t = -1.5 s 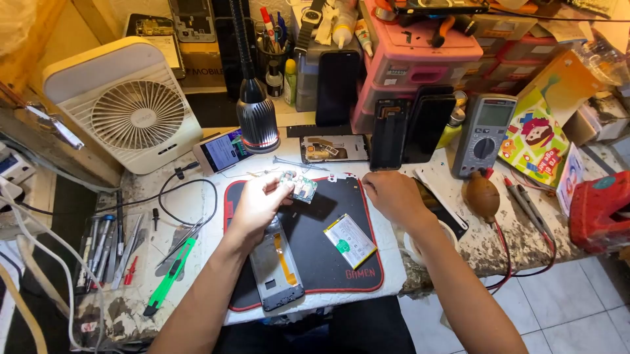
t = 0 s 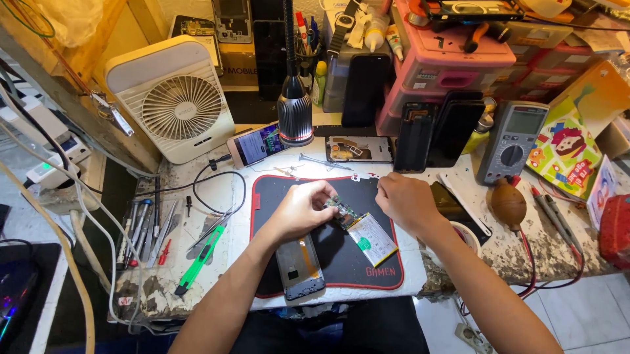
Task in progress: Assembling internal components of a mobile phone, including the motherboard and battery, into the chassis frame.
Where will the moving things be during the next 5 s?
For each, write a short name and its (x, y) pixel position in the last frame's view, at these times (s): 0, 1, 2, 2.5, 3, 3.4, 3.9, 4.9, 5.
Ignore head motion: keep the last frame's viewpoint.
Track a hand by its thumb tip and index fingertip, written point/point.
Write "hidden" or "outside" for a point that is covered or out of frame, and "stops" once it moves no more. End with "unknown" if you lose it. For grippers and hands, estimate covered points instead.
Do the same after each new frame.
green phone motherboard: (341, 211) (336, 230) stops
small glue tube: (395, 43) (397, 39) (334, 206) (320, 195) (320, 199) (321, 201) (323, 203) stops
left hand: (334, 211)/(335, 199) (333, 223)/(333, 212) (354, 222)/(358, 180) (336, 189)/(339, 200) (340, 210)/(337, 215) (338, 208)/(332, 221) stops
right hand: (381, 190)/(383, 194) (400, 77)/(396, 86) (362, 187)/(378, 217) (346, 208)/(343, 200) (366, 223)/(363, 225) stops

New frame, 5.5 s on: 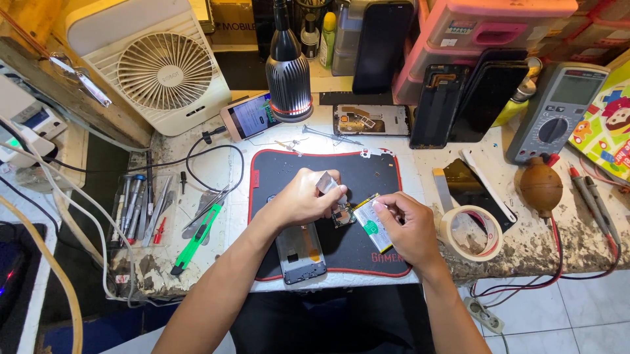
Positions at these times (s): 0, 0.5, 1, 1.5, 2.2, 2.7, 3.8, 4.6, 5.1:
small glue tube: (329, 185) (329, 186) (329, 186) (326, 176) (314, 165) (314, 165) (315, 166) (323, 156) outside
left hand: (341, 188)/(338, 201) (342, 188)/(338, 202) (344, 189)/(340, 202) (337, 172)/(340, 187) (326, 160)/(339, 169) (327, 160)/(338, 168) (329, 164)/(340, 171) (342, 177)/(349, 166) (327, 163)/(326, 153)
right hand: (375, 205)/(372, 205) (376, 204)/(372, 204) (375, 206)/(372, 206) (380, 201)/(377, 200) (355, 189)/(362, 188) (354, 190)/(361, 186) (353, 193)/(361, 189) (361, 157)/(353, 183) outside/(413, 3)

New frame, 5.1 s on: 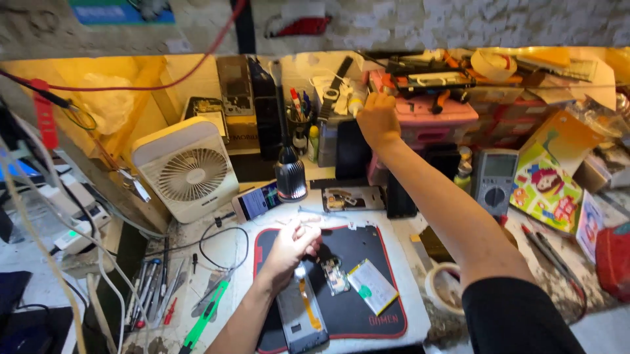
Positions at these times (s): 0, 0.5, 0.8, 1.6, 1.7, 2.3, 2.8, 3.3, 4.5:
green phone motherboard: (335, 276) (337, 271) (338, 262) (312, 218) stops
small glue tube: (375, 88) (376, 102) stops
left hand: (321, 229)/(319, 222) (338, 290)/(331, 252) (340, 284)/(337, 249) (314, 222)/(312, 211) (313, 220)/(310, 209) (314, 217)/(309, 203) (317, 221)/(313, 207) (317, 222)/(314, 208) (314, 223)/(314, 217)
right hand: (369, 108)/(372, 113) (385, 250)/(384, 248) (370, 242)/(371, 234) (330, 211)/(329, 204) (330, 217)/(327, 209) (332, 215)/(330, 211) (326, 218)/(326, 208) (325, 217)/(326, 206) (322, 221)/(320, 211)

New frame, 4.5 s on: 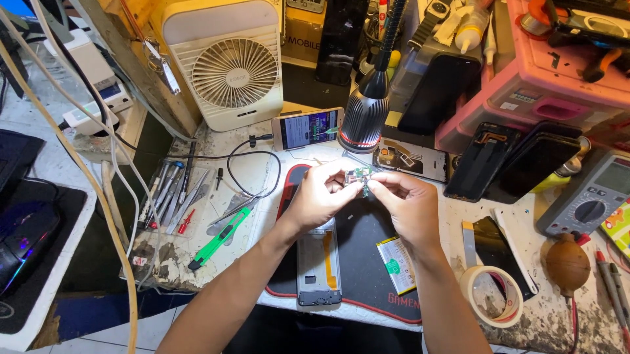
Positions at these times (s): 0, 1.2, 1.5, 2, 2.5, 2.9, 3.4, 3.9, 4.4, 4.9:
left hand: (360, 185)/(361, 177) (362, 179)/(362, 166) (362, 176)/(362, 162) (362, 180)/(364, 168) (365, 183)/(367, 169) (365, 186)/(366, 170) (363, 182)/(358, 162) stops

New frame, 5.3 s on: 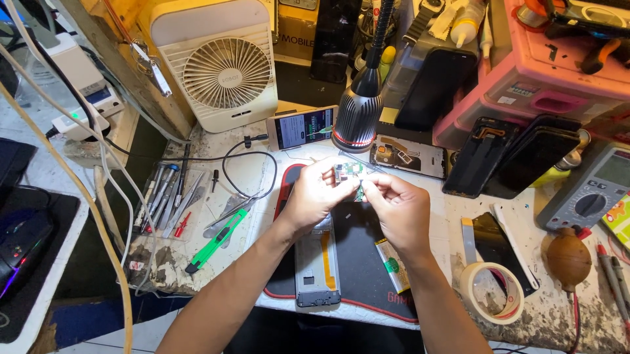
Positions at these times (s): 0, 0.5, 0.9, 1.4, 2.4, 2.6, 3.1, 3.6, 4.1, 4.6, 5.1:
green phone motherboard: (350, 179) (350, 179) (349, 176) (349, 172) (357, 172) (355, 174) (352, 179) (359, 174) (340, 182) stops
phone chassis with orange flex cable: (317, 262) (317, 262) (317, 262) (317, 262) (317, 262) (317, 262) (326, 243) (333, 216) (329, 220) stops
left hand: (360, 184)/(359, 163) (360, 185)/(357, 162) (357, 176)/(356, 162) (357, 174)/(353, 162) (338, 161)/(331, 142) (306, 216)/(289, 221) (297, 226)/(295, 224) (309, 188)/(315, 191) (309, 193)/(318, 194) (309, 194)/(319, 195) (311, 190)/(315, 203)
right hand: (368, 186)/(365, 178) (366, 188)/(363, 180) (373, 178)/(369, 172) (355, 188)/(362, 180) (367, 184)/(372, 179) (366, 189)/(372, 181) (362, 191)/(365, 187) (375, 182)/(378, 174) (357, 187)/(361, 180) (356, 189)/(357, 183) (352, 190)/(360, 170)

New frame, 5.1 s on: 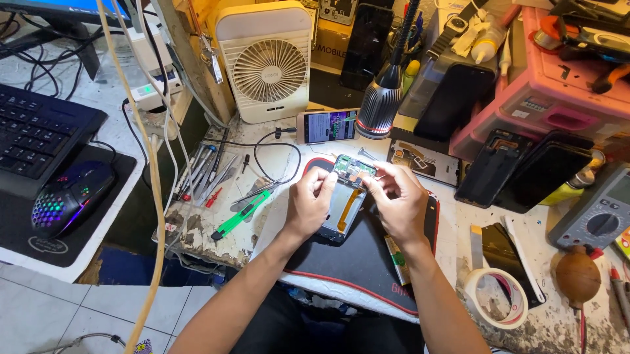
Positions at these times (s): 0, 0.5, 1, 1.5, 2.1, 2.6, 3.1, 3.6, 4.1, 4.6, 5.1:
green phone motherboard: (354, 171) (352, 173) (349, 176) (353, 177) (353, 178) (351, 180) (353, 184) (353, 184) (350, 183) (352, 183) (347, 179)
phone chassis with orange flex cable: (342, 203) (341, 205) (337, 207) (340, 209) (340, 209) (340, 212) (341, 218) (341, 218) (340, 216) stops
left hand: (330, 175)/(333, 189) (335, 176)/(338, 189) (331, 180)/(338, 189) (335, 180)/(341, 190) (339, 182)/(342, 195) (334, 187)/(339, 194) (337, 190)/(342, 198) (337, 190)/(343, 194) stops
right hand: (367, 179)/(376, 162) (364, 184)/(373, 163) (358, 188)/(365, 166) (360, 185)/(368, 167) (360, 184)/(369, 166) (358, 189)/(364, 166) (347, 190)/(351, 169) (347, 193)/(347, 175) (346, 193)/(346, 175) (347, 192)/(347, 175) (348, 187)/(343, 169)

